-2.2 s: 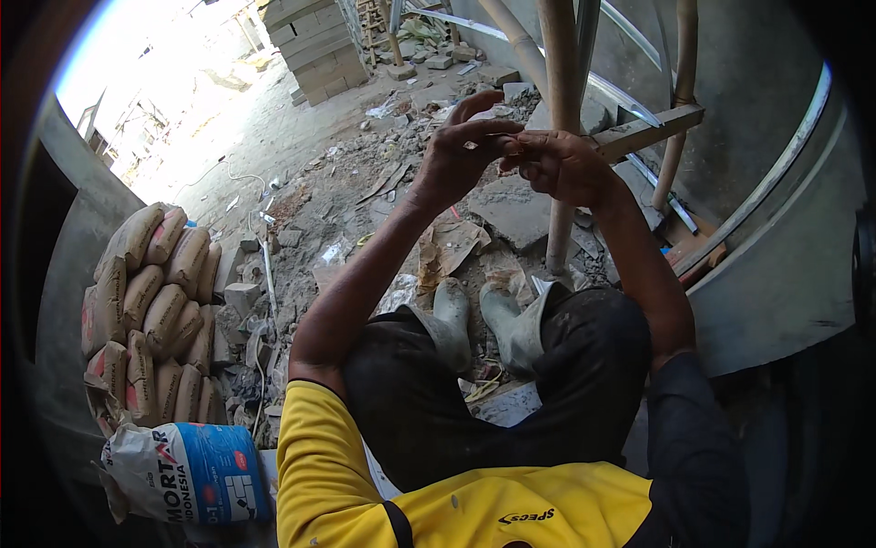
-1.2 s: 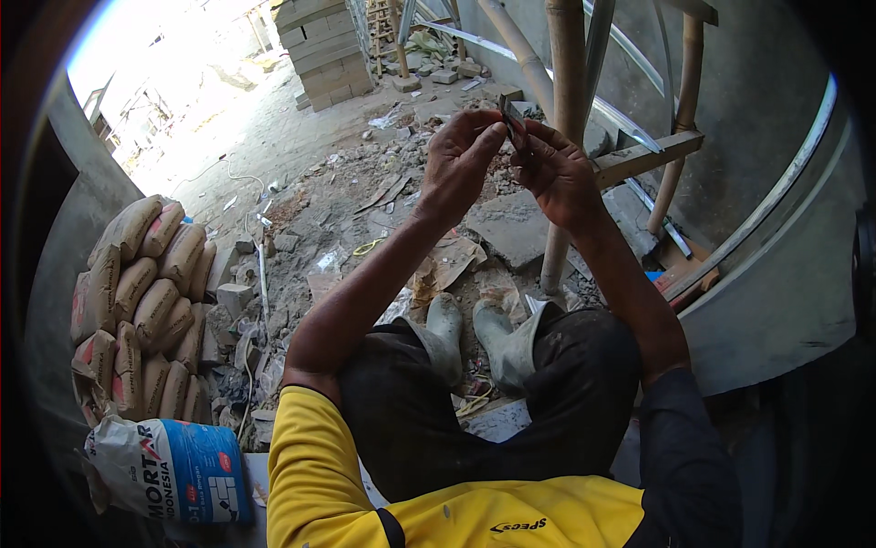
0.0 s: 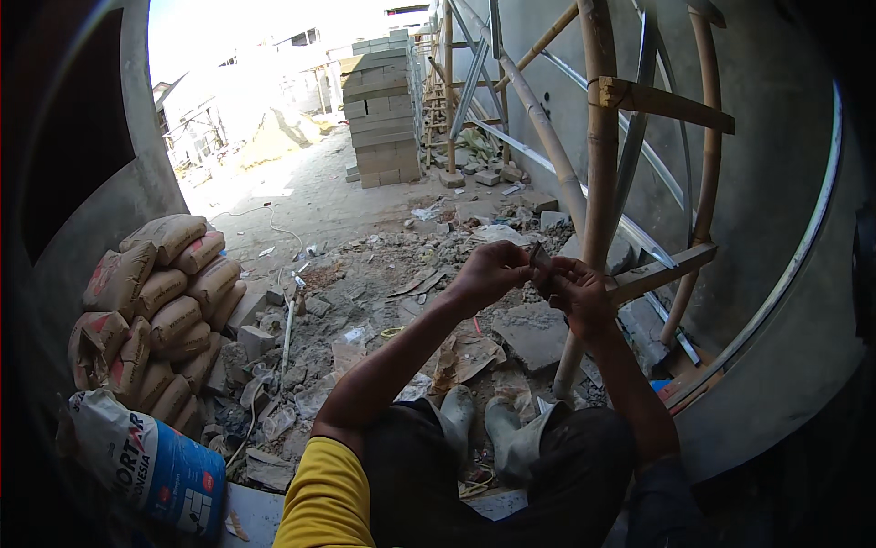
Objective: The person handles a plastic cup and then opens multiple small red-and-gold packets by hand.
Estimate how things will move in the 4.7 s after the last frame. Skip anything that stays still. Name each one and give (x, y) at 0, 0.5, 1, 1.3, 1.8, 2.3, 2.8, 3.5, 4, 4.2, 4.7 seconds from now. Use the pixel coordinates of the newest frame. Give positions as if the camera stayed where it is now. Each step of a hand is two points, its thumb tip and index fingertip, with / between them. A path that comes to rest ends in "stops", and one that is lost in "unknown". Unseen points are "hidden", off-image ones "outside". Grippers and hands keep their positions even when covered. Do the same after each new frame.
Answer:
small red-and-gold packet: (539, 263) (541, 264) (544, 264) (599, 318) (667, 526) (631, 519) stops
left hand: (534, 265)/(531, 263) (536, 272)/(531, 269) (534, 266)/(535, 265) (526, 284)/(524, 278) (514, 358)/(512, 350) (510, 360)/(508, 352) (511, 357)/(510, 351) (514, 359)/(510, 350) (512, 359)/(508, 350) stops
right hand: (556, 267)/(551, 258) (558, 268)/(554, 259) (563, 270)/(556, 259) (627, 338)/(619, 320) (675, 530)/(680, 518) (643, 527)/(646, 519) (639, 528)/(640, 520) stops

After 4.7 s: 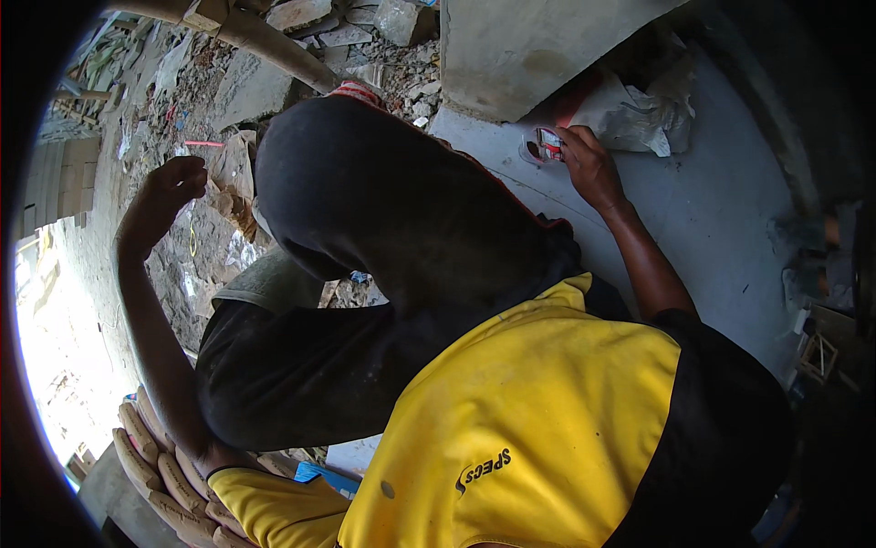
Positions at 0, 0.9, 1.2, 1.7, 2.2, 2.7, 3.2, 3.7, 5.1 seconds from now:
left hand: (200, 174)/(201, 161) (199, 172)/(199, 163) (200, 174)/(199, 161) (200, 174)/(201, 162) (185, 147)/(190, 122) (575, 143)/(572, 133) (542, 133)/(540, 125) (541, 140)/(539, 133) (536, 149)/(530, 131)
right hand: (565, 146)/(559, 126) (565, 142)/(565, 132) (567, 143)/(562, 130) (567, 140)/(562, 128) (571, 139)/(567, 128) (574, 141)/(569, 131) (570, 136)/(562, 128) (565, 132)/(555, 126) (557, 143)/(572, 112)

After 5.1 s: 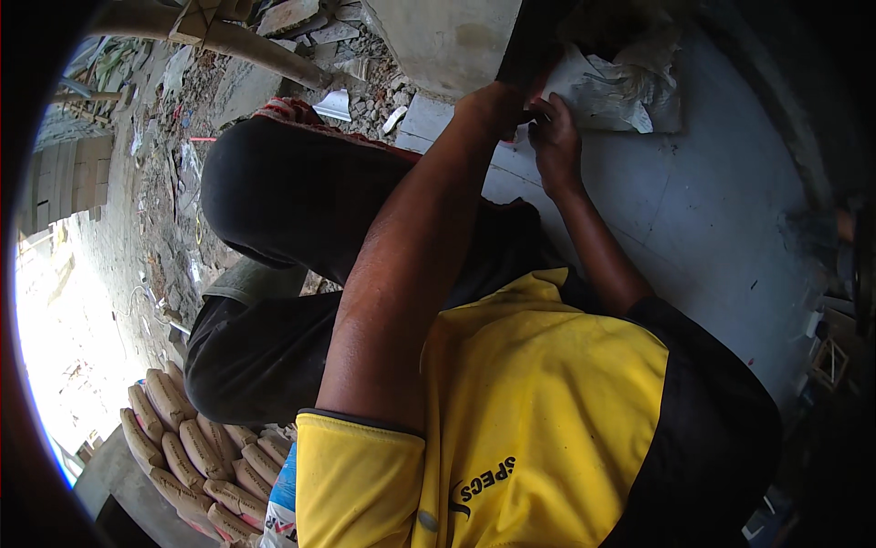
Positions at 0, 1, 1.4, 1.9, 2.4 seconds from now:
left hand: (510, 131)/(506, 113) (516, 128)/(506, 114) (519, 127)/(512, 112) (497, 145)/(496, 112) unknown
right hand: (530, 124)/(546, 92) (527, 131)/(543, 101) (534, 122)/(541, 100) (535, 117)/(537, 110) (528, 113)/(526, 99)

